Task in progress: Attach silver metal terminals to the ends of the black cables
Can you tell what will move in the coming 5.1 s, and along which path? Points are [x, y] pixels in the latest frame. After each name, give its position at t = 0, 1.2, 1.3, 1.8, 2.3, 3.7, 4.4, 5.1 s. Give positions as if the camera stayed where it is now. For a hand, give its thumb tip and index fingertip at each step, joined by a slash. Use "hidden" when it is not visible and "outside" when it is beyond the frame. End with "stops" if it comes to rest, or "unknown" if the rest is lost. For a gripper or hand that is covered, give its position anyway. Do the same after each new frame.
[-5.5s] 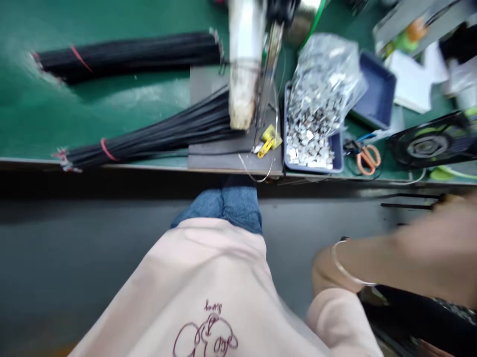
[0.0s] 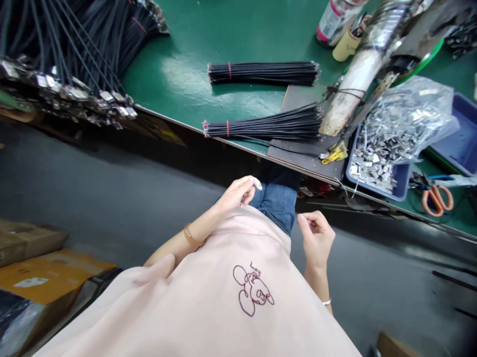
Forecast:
thin silver solder wire: [355, 190] [366, 173] [342, 172] [331, 167] [329, 168] [331, 168] [350, 176] [357, 176]
black cable: [253, 142] [307, 158] [309, 156] [311, 154] [311, 153] [313, 156] [305, 164] [306, 157]
left hand: [257, 177]/[258, 189] [322, 165]/[318, 172] [324, 163]/[323, 169] [322, 159]/[322, 165] [324, 159]/[323, 163] [320, 162]/[315, 169] [314, 169]/[314, 176] [321, 165]/[311, 174]
right hand: [299, 215]/[299, 221] [371, 181]/[379, 175] [348, 175]/[353, 172] [332, 170]/[335, 173] [332, 169]/[334, 173] [332, 171]/[335, 171] [348, 177]/[350, 174] [377, 176]/[383, 171]

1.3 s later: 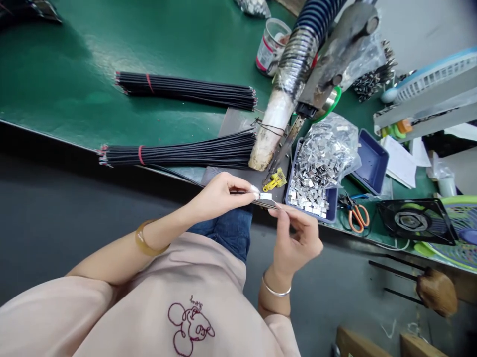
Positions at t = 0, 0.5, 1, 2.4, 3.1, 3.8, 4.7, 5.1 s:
thin silver solder wire: [277, 205] [269, 198] [266, 200] [268, 200] [284, 210] [290, 210] [263, 197] [265, 197]
black cable: [238, 192] [242, 189] [241, 188] [243, 192] [231, 204] [234, 195] [242, 185] [242, 184]
silver metal terminal: [265, 196] [266, 190] [264, 189] [265, 192] [260, 200] [261, 196] [266, 186] [267, 185]
left hand: [257, 197]/[259, 202] [257, 192]/[259, 197] [257, 193]/[259, 196] [255, 196]/[250, 203] [247, 205]/[248, 212] [254, 200]/[247, 209] [259, 191]/[254, 198] [260, 189]/[252, 197]
right hand: [280, 211]/[283, 210] [267, 203]/[269, 208] [266, 204]/[267, 208] [267, 205]/[268, 206] [279, 214]/[281, 211] [302, 215]/[307, 210] [264, 203]/[264, 206] [265, 204]/[266, 207]

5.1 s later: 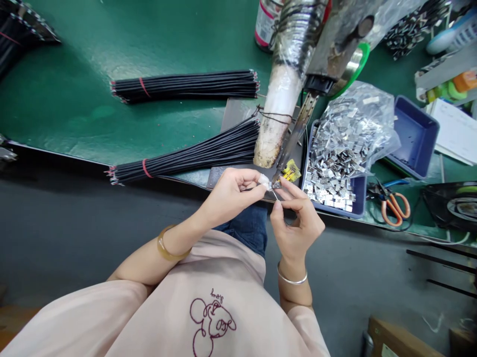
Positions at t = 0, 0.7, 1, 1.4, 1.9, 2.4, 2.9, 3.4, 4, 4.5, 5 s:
thin silver solder wire: [276, 195] [296, 193] [285, 175] [359, 193] [323, 170] [344, 185] [281, 198] [272, 203] [283, 210] [272, 206] [272, 202]
black cable: [247, 185] [240, 230] hidden hidden hidden hidden hidden hidden hidden hidden hidden
black cable: hidden hidden hidden [243, 169] [252, 169] [238, 199] [244, 201] [246, 203] [244, 194] [247, 195] [246, 189]
silver metal terminal: [275, 184] [259, 233] [257, 229] [255, 224] [255, 224] [255, 224] hidden hidden hidden hidden hidden
silver metal terminal: hidden hidden hidden hidden hidden [346, 188] [276, 197] [269, 199] [275, 199] [270, 197] [272, 191]
left hand: [268, 188]/[261, 197] [251, 231]/[257, 235] [236, 164]/[245, 162] [249, 176]/[255, 175] [258, 173]/[264, 173] [257, 202]/[265, 200] [266, 204]/[268, 207] [265, 207]/[264, 211] [266, 202]/[261, 206] [267, 201]/[262, 205] [267, 192]/[263, 201]
right hand: [276, 203]/[277, 208] [293, 201]/[295, 191] [284, 176]/[282, 169] [361, 203]/[369, 190] [325, 172]/[324, 180] [343, 189]/[346, 198] [280, 203]/[279, 202] [272, 206]/[269, 207] [281, 214]/[278, 209] [272, 211]/[275, 215] [272, 207]/[273, 211]

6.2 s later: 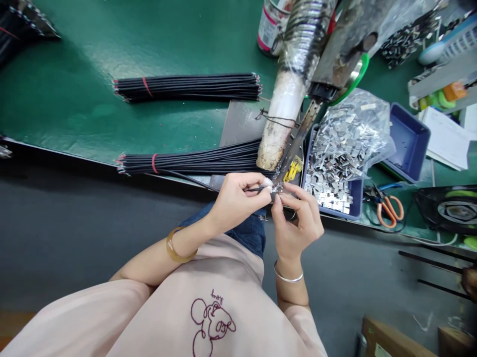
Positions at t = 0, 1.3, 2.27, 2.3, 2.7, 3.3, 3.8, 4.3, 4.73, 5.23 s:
thin silver solder wire: [277, 193] [274, 190] [295, 209] [285, 210] [284, 204] [296, 206] [303, 205] [278, 197] [275, 193] [276, 197]
black cable: [253, 189] [252, 185] [243, 206] [243, 206] [243, 205] [244, 204] [247, 199] [253, 192] stops
silver metal terminal: [277, 187] [274, 184] [278, 205] [277, 205] [276, 202] [274, 202] [274, 198] [277, 189] stops
left hand: [271, 191]/[271, 197] [268, 188]/[269, 195] [264, 208]/[263, 219] [264, 208]/[263, 218] [262, 207]/[267, 210] [262, 206]/[264, 211] [266, 202]/[262, 209] [270, 190]/[267, 199] stops
right hand: [278, 197]/[277, 198] [275, 195]/[274, 196] [287, 210]/[289, 206] [283, 212]/[287, 206] [284, 207]/[281, 208] [290, 210]/[290, 215] [319, 217]/[328, 208] [278, 200]/[278, 202] [275, 199]/[276, 200] [276, 201]/[276, 206]

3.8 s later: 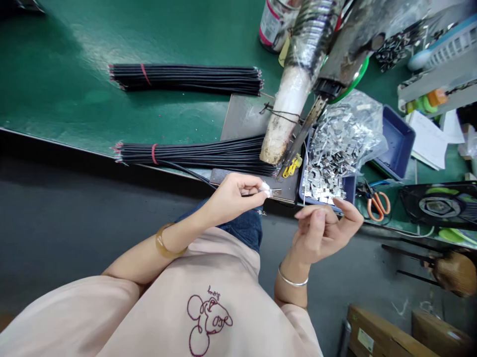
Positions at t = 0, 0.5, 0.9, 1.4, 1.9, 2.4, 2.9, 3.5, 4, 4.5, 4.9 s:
thin silver solder wire: [305, 198] [280, 191] [277, 187] [278, 191] [297, 185] [311, 181] [342, 191] [277, 194] [277, 200] [297, 197] [290, 199]
black cable: [250, 192] [255, 186] [254, 184] [254, 185] [245, 215] hidden hidden hidden hidden hidden hidden
black cable: hidden hidden hidden hidden hidden [249, 167] [249, 194] [250, 192] [250, 199] [248, 188] [251, 185]
silver metal terminal: [276, 191] [279, 183] [279, 181] [278, 181] [268, 214] [258, 214] [258, 214] hidden hidden hidden hidden
silver metal terminal: hidden hidden hidden hidden hidden [327, 188] [346, 196] [276, 190] [277, 193] [290, 187] [281, 191]
left hand: [268, 196]/[264, 203] [272, 184]/[269, 193] [272, 183]/[269, 191] [272, 184]/[268, 191] [261, 215]/[263, 221] [259, 170]/[259, 173] [260, 192]/[259, 198] [270, 195]/[269, 201] [267, 201]/[262, 208] [269, 194]/[271, 194] [269, 192]/[268, 198]
right hand: [319, 209]/[329, 201] [279, 194]/[280, 196] [277, 193]/[278, 194] [278, 195]/[279, 199] unknown

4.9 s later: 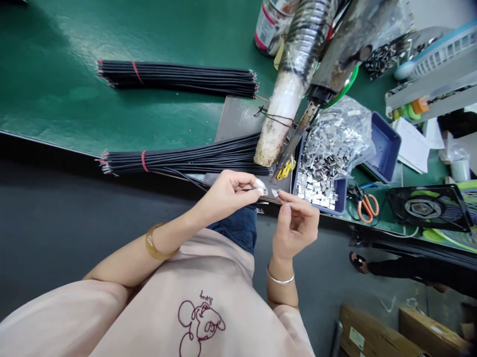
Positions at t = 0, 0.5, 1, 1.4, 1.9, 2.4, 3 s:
thin silver solder wire: [284, 201] [272, 198] [270, 189] [270, 187] [272, 190] [275, 197] [281, 209]
black cable: [245, 187] [248, 186] [249, 179] [250, 183] [250, 187] [251, 191] [243, 200]
silver metal terminal: [274, 193] [271, 189] [274, 182] [273, 184] [271, 187] [272, 191] [273, 201]
left hand: [263, 195]/[261, 200] [264, 194]/[266, 198] [267, 185]/[268, 189] [266, 188]/[268, 191] [265, 191]/[265, 196] [265, 195]/[261, 202] [261, 204]/[255, 216]
right hand: [280, 205]/[283, 205] [271, 203]/[272, 207] [272, 194]/[272, 199] [271, 192]/[272, 194] [271, 194]/[272, 195] [272, 201]/[274, 201] [277, 208]/[281, 204]

